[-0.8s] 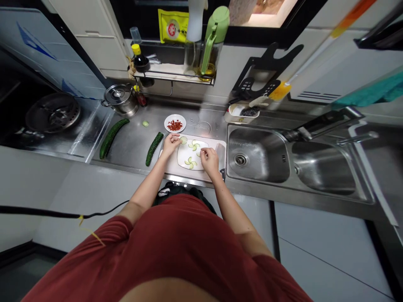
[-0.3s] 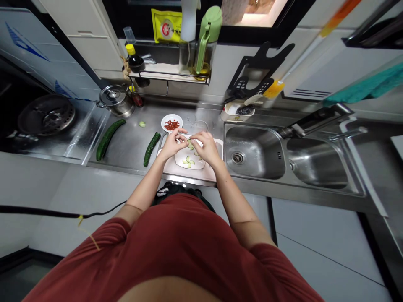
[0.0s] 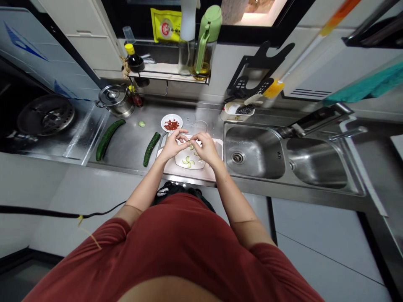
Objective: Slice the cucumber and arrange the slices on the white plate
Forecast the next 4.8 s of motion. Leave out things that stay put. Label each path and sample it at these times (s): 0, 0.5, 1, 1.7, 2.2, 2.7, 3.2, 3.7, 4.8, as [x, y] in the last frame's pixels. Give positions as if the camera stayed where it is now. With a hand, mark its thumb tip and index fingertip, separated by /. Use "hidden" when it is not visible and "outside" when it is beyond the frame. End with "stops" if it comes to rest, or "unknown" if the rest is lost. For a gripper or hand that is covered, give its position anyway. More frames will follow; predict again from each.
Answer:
thin cucumber slices: [188, 140] [189, 141] [188, 139] [187, 137] [186, 136] [186, 137] [184, 144] [183, 148] [182, 148]
left hand: [191, 143]/[187, 133] [190, 137]/[192, 138] [189, 140]/[187, 131] [190, 140]/[187, 127] [190, 140]/[189, 128] [188, 141]/[188, 133] [184, 147]/[184, 141] [180, 150]/[183, 145] [179, 150]/[181, 147]
right hand: [191, 140]/[190, 142] [194, 139]/[191, 140] [192, 141]/[190, 142] [190, 141]/[189, 144] [189, 141]/[190, 144] [188, 142]/[189, 145] [185, 148]/[186, 150] [185, 151]/[184, 153] [184, 152]/[184, 150]

